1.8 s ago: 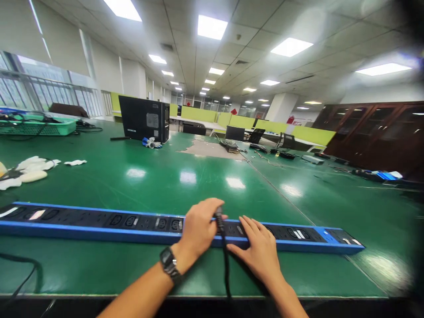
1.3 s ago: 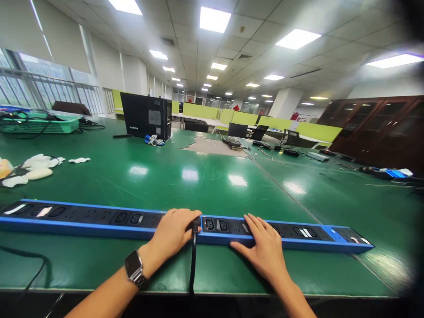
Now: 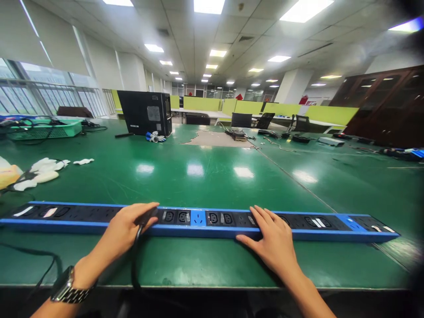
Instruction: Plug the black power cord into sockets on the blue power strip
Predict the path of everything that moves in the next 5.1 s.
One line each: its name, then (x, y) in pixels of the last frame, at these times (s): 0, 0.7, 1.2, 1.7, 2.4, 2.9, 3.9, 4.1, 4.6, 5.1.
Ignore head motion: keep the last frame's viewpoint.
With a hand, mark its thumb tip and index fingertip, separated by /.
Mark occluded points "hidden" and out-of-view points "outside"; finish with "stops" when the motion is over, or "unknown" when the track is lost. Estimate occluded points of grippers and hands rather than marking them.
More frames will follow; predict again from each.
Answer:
black power cord with plug: (144, 220) (147, 218) (206, 210) (200, 220) (200, 220) (237, 212) (245, 221) (245, 220) (211, 214) (198, 219)
left hand: (158, 218)/(159, 206) (143, 225)/(149, 194) (152, 228)/(149, 194) (159, 229)/(158, 199) (192, 222)/(201, 211) (228, 214)/(233, 204) (170, 231)/(170, 206) (170, 231)/(170, 207) (171, 230)/(170, 207) (172, 226)/(170, 206)
right hand: (238, 232)/(250, 208) (145, 220)/(143, 204) (199, 212)/(199, 206) (195, 225)/(192, 210) (263, 208)/(263, 211) (264, 208)/(264, 212) (253, 222)/(253, 207) (241, 227)/(241, 208) (203, 216)/(206, 206) (196, 229)/(198, 209)

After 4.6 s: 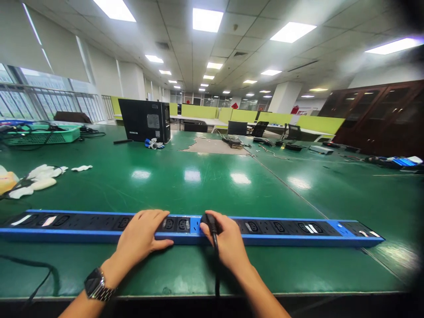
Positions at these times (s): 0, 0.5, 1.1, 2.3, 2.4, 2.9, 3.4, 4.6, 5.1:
black power cord with plug: (210, 222) (198, 227) (199, 226) (151, 225) (151, 225) (193, 213) (200, 226) (241, 225) (243, 225)
left hand: (171, 238)/(170, 215) (172, 234)/(169, 214) (192, 235)/(201, 216) (156, 237)/(152, 201) (155, 236)/(152, 201) (154, 236)/(152, 201) (155, 236)/(153, 203) (239, 226)/(243, 218) (242, 227)/(242, 222)
right hand: (202, 224)/(205, 214) (196, 237)/(197, 216) (215, 240)/(221, 215) (188, 242)/(195, 216) (168, 240)/(176, 214) (184, 214)/(185, 204) (195, 227)/(193, 218) (254, 218)/(254, 218) (254, 218)/(254, 218)

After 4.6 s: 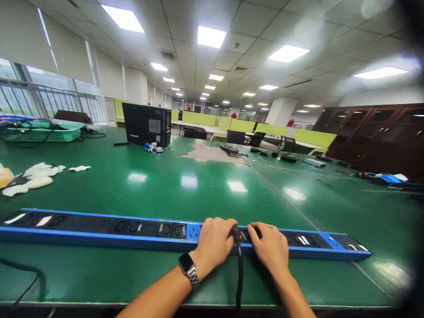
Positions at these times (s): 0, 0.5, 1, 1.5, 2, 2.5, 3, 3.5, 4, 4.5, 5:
black power cord with plug: (237, 233) (238, 233) (238, 235) (243, 222) (195, 232) (196, 237) (143, 206) (145, 232) (145, 230) (201, 224) (195, 231)
left hand: (234, 233)/(239, 225) (237, 235)/(237, 230) (185, 249)/(187, 211) (169, 242)/(168, 212) (169, 241)/(168, 214) (199, 240)/(204, 224) (159, 206)/(155, 196) (154, 232)/(157, 216) (144, 238)/(149, 204) (151, 239)/(151, 207) (163, 241)/(165, 216)
right hand: (249, 226)/(249, 227) (249, 226)/(249, 227) (245, 235)/(244, 223) (232, 226)/(233, 217) (191, 234)/(193, 222) (211, 248)/(220, 223) (210, 247)/(220, 223) (206, 247)/(215, 223) (148, 230)/(143, 215) (197, 226)/(197, 219) (194, 242)/(197, 215)

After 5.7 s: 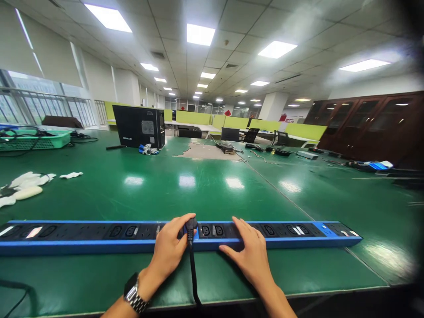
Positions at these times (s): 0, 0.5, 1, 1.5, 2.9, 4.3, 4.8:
black power cord with plug: (191, 226) (239, 230) (239, 232) (236, 232) (196, 230) (146, 233) (176, 216)
left hand: (190, 231)/(197, 218) (233, 231)/(238, 224) (234, 237)/(235, 225) (226, 242)/(228, 214) (172, 218)/(174, 208) (150, 244)/(153, 212) (142, 244)/(145, 207)
right hand: (222, 244)/(233, 220) (231, 241)/(239, 220) (231, 243)/(238, 221) (231, 240)/(236, 223) (186, 231)/(193, 226) (188, 251)/(194, 220) (165, 217)/(164, 209)

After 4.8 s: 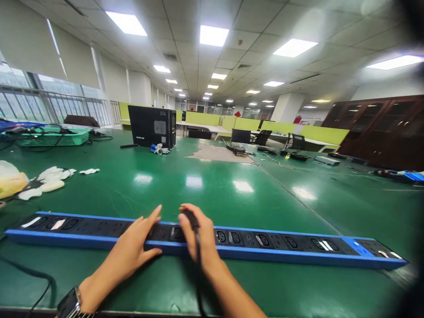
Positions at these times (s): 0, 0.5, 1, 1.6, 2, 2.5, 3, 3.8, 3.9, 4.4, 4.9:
black power cord with plug: (192, 219) (213, 230) (208, 236) (212, 240) (258, 238) (249, 229) (253, 233) (268, 235) (271, 227) (213, 231) (208, 237)
left hand: (156, 244)/(161, 206) (159, 245)/(163, 209) (163, 248)/(169, 215) (209, 237)/(221, 225) (252, 239)/(254, 232) (248, 230)/(248, 227) (251, 236)/(248, 231) (180, 246)/(178, 222) stops
right hand: (182, 219)/(180, 210) (205, 228)/(205, 222) (203, 246)/(204, 221) (257, 231)/(254, 226) (268, 229)/(257, 225) (268, 229)/(256, 228) (268, 230)/(255, 229) (259, 236)/(260, 225) (257, 229)/(259, 221) (208, 235)/(210, 229) (208, 247)/(210, 230)

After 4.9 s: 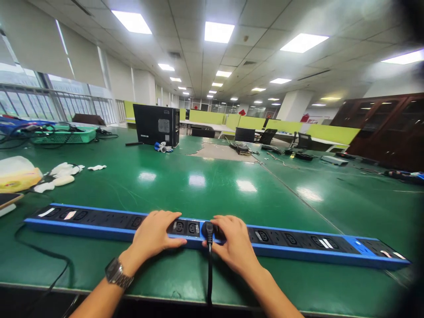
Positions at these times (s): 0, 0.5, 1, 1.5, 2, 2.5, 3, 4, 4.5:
black power cord with plug: (209, 231) (210, 229) (168, 211) (163, 228) (174, 218) (213, 223) (211, 224) (208, 233) (208, 232)
left hand: (184, 239)/(182, 215) (205, 242)/(209, 220) (180, 215)/(179, 204) (169, 233)/(172, 214) (162, 235)/(167, 202) (164, 238)/(168, 204) (164, 238)/(168, 205) (164, 237)/(169, 208) (164, 237)/(167, 205)
right hand: (208, 240)/(210, 225) (214, 246)/(218, 221) (214, 246)/(218, 220) (209, 246)/(213, 220) (176, 222)/(172, 209) (210, 226)/(207, 218) (208, 227)/(206, 222) (212, 241)/(205, 222) (209, 242)/(206, 223)

